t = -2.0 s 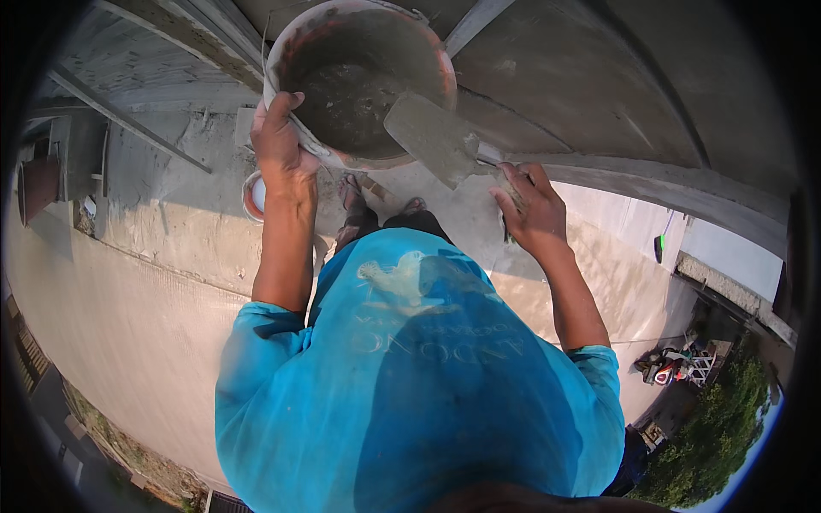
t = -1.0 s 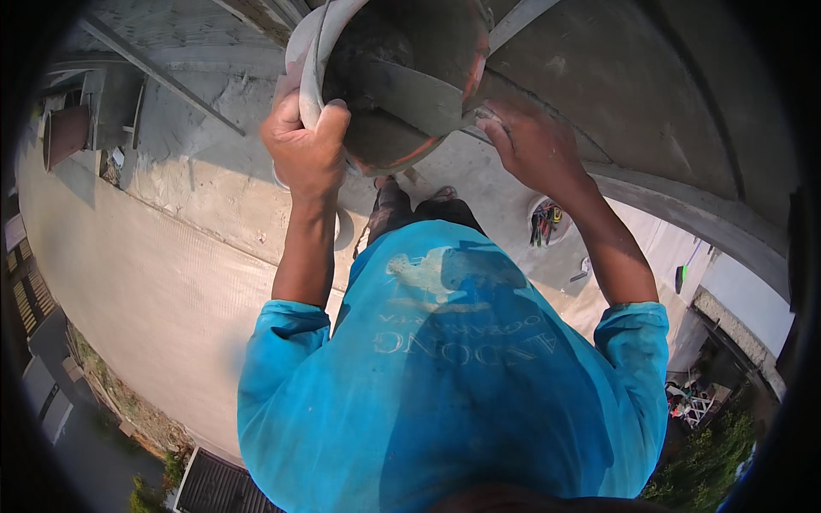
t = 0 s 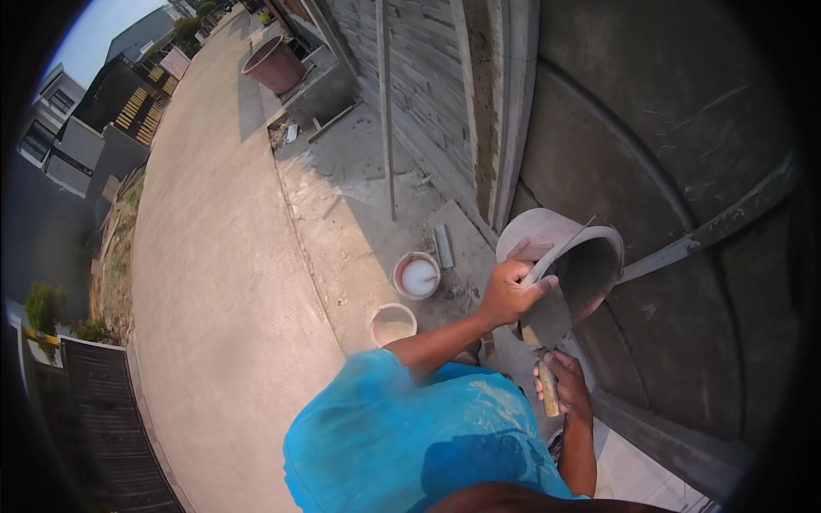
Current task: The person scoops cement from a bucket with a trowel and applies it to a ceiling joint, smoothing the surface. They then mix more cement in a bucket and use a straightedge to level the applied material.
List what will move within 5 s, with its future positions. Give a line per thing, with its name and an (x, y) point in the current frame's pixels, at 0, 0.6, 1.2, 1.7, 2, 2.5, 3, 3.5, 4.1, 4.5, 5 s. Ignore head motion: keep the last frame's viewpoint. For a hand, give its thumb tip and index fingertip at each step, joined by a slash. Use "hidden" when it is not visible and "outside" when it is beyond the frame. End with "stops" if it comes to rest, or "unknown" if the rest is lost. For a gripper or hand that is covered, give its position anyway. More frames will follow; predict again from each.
pinkish cement bucket: (562, 263) (573, 289) (585, 299) (560, 274) (546, 284) (541, 287) (548, 288) (543, 285) (546, 285) (567, 284) (581, 293)
wooden-handled trowel: (544, 336) (557, 350) (546, 336) (631, 337) (681, 284) (703, 234) (698, 242) (708, 229) (691, 237) (576, 333) (550, 320)
left hand: (549, 283)/(539, 291) (556, 274)/(552, 265) (576, 281)/(580, 265) (533, 233)/(538, 228) (525, 243)/(528, 237) (520, 246)/(526, 240) (526, 244)/(533, 241) (519, 244)/(527, 241) (527, 243)/(530, 236) (539, 261)/(544, 237) (561, 277)/(564, 269)
right hand: (546, 358)/(536, 356) (591, 367)/(597, 352) (565, 359)/(566, 349) (604, 376)/(616, 357) (661, 319)/(677, 317) (688, 269)/(705, 272) (678, 284)/(693, 280) (694, 262)/(710, 264) (677, 270)/(694, 268) (597, 361)/(608, 348) (565, 338)/(576, 326)

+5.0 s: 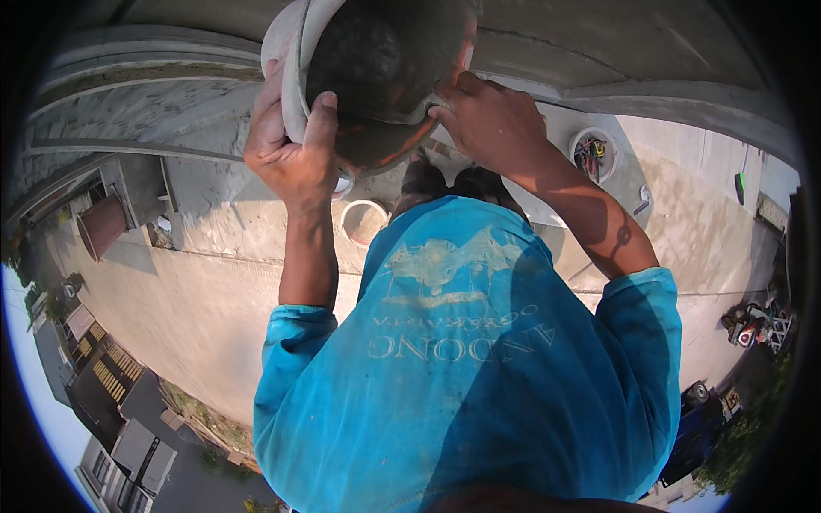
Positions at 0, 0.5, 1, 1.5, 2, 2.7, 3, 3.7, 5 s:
pinkish cement bucket: (372, 74) (352, 55) (356, 91) (352, 99) (355, 97) (357, 100) (355, 94) (370, 70) (356, 101)
wooden-handled trowel: (404, 118) (424, 90) hidden hidden hidden hidden outside (419, 113) hidden
left hand: (325, 97)/(320, 85) (263, 90)/(278, 66) (277, 107)/(288, 91) (274, 113)/(287, 97) (275, 112)/(287, 95) (274, 114)/(291, 97) (280, 107)/(283, 91) (335, 94)/(322, 84) (272, 121)/(285, 98)
right hand: (440, 115)/(439, 90) (467, 140)/(444, 133) outside unknown

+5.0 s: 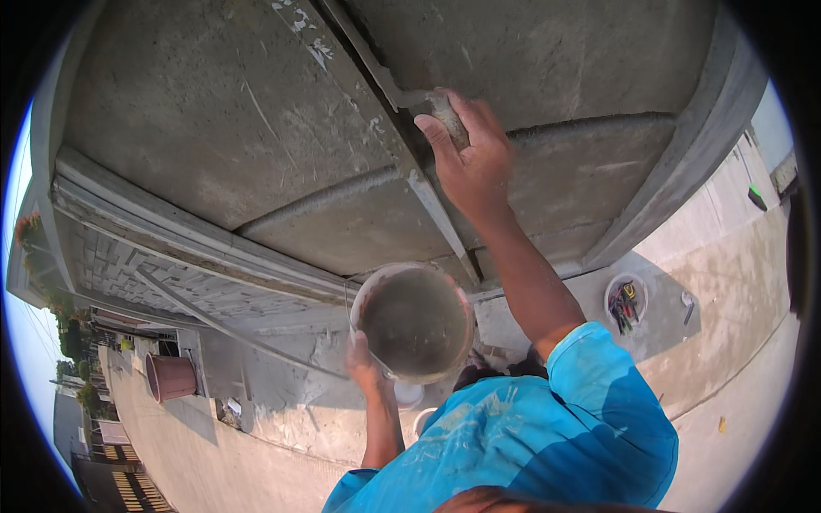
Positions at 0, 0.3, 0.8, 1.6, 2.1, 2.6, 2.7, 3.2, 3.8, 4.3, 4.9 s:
pinkish cement bucket: (412, 322) (411, 319) (407, 307) (410, 314) (400, 295) (410, 311) (409, 312) (406, 314) (392, 298) (367, 302) (370, 315)
wooden-handled trowel: (389, 85) (382, 75) (474, 236) (444, 341) (446, 320) (403, 55) (380, 47) (345, 23) (482, 237) (495, 332) (520, 304)
left hand: (358, 335)/(364, 320) (357, 332)/(363, 319) (361, 322)/(361, 310) (388, 323)/(386, 331) (350, 318)/(354, 304) (361, 323)/(363, 310) (361, 323)/(363, 312) (356, 324)/(360, 313) (352, 314)/(344, 298) (328, 326)/(317, 307) (331, 332)/(321, 315)
right hand: (419, 125)/(441, 100) (409, 113)/(431, 90) (512, 257)/(510, 230) (471, 326)/(467, 315) (484, 336)/(472, 339) (446, 112)/(455, 81) (424, 91)/(437, 59) (384, 56)/(407, 26) (518, 266)/(518, 234) (539, 344)/(531, 321) (543, 315)/(542, 331)

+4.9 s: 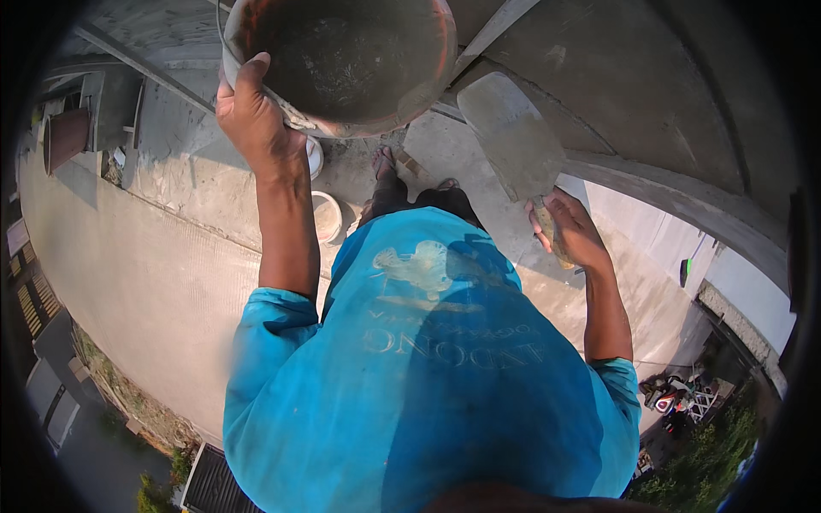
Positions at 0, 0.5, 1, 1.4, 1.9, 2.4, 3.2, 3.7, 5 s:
pinkish cement bucket: (340, 54) (393, 70) (400, 67) (377, 34) (381, 68) (382, 80) (392, 83) (378, 85) (377, 88)
wooden-handled trowel: (523, 156) (436, 102) (407, 106) (438, 93) hidden hidden hidden hidden hidden
left hand: (265, 57)/(261, 29) (321, 63)/(319, 57) (339, 65)/(333, 65) (270, 40)/(283, 17) (295, 58)/(302, 39) (300, 67)/(306, 47) (308, 66)/(318, 51) (300, 73)/(307, 56) (296, 75)/(302, 59)
right hand: (543, 188)/(525, 201) (487, 133)/(484, 124) (443, 111)/(450, 98) (485, 146)/(455, 152) unknown

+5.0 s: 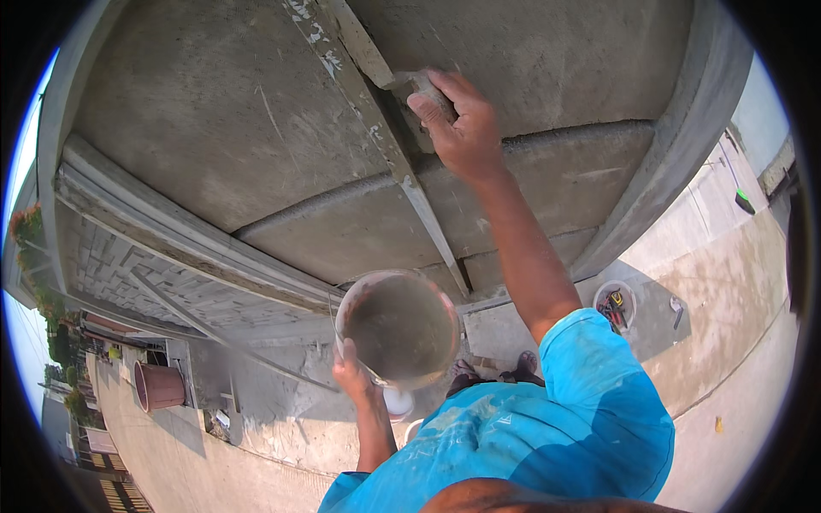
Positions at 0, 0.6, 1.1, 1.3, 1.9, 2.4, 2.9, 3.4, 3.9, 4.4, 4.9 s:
pinkish cement bucket: (398, 328) (397, 332) (398, 334) (398, 334) (390, 324) (383, 317) (368, 297) (387, 314) (385, 315) stops
wooden-handled trowel: (381, 72) (397, 126) (395, 132) (404, 150) (447, 263) (429, 335) (422, 321) outside outside outside outside
left hand: (348, 340)/(348, 329) (347, 346)/(348, 334) (347, 348)/(349, 336) (348, 347)/(349, 333) (350, 342)/(345, 330) (369, 335)/(367, 337) (318, 320)/(321, 306) (339, 327)/(338, 314) (338, 327)/(337, 315) (339, 325)/(339, 312) (340, 332)/(341, 320)
right hand: (414, 100)/(425, 81) (424, 149)/(435, 128) (419, 162)/(431, 142) (431, 173)/(439, 151) (489, 269)/(481, 248) (460, 304)/(441, 288) (464, 329)/(452, 335) (401, 16)/outside outside outside (372, 20)/outside

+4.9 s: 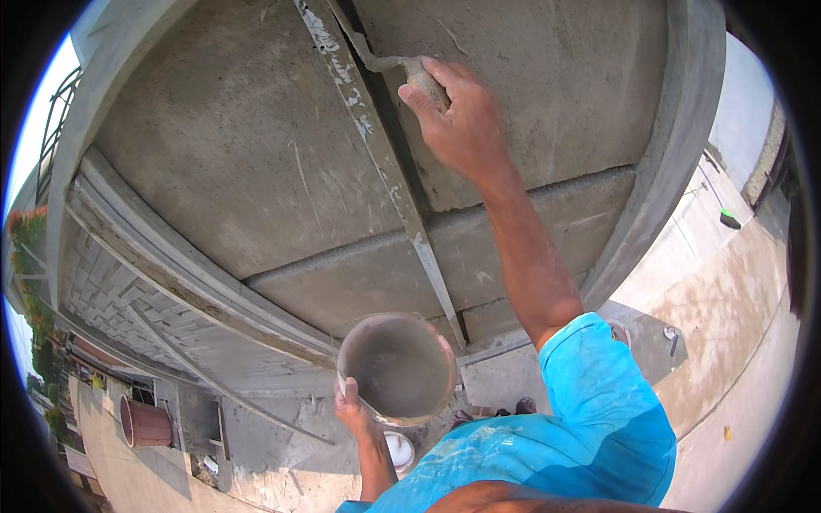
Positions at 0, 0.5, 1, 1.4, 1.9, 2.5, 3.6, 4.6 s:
pinkish cement bucket: (396, 368) (388, 364) (369, 357) (423, 395) (437, 425) (429, 442) (443, 436) (439, 440)
wooden-handled trowel: (372, 59) (454, 258) (470, 385) (516, 323) (467, 390) (454, 414) (464, 414) (445, 435)
left hand: (351, 378)/(351, 367) (346, 379)/(342, 369) (340, 387)/(332, 377) (400, 422)/(384, 411) (448, 453)/(441, 448) (438, 460)/(433, 456) (444, 457)/(441, 455) (440, 458)/(433, 457)
right hand: (405, 90)/(426, 63) (484, 287)/(486, 261) (511, 388)/(507, 374) (558, 340)/(553, 326) (481, 410)/(477, 397) (472, 431)/(462, 426) (474, 417)/(473, 417) (400, 421)/(401, 417)

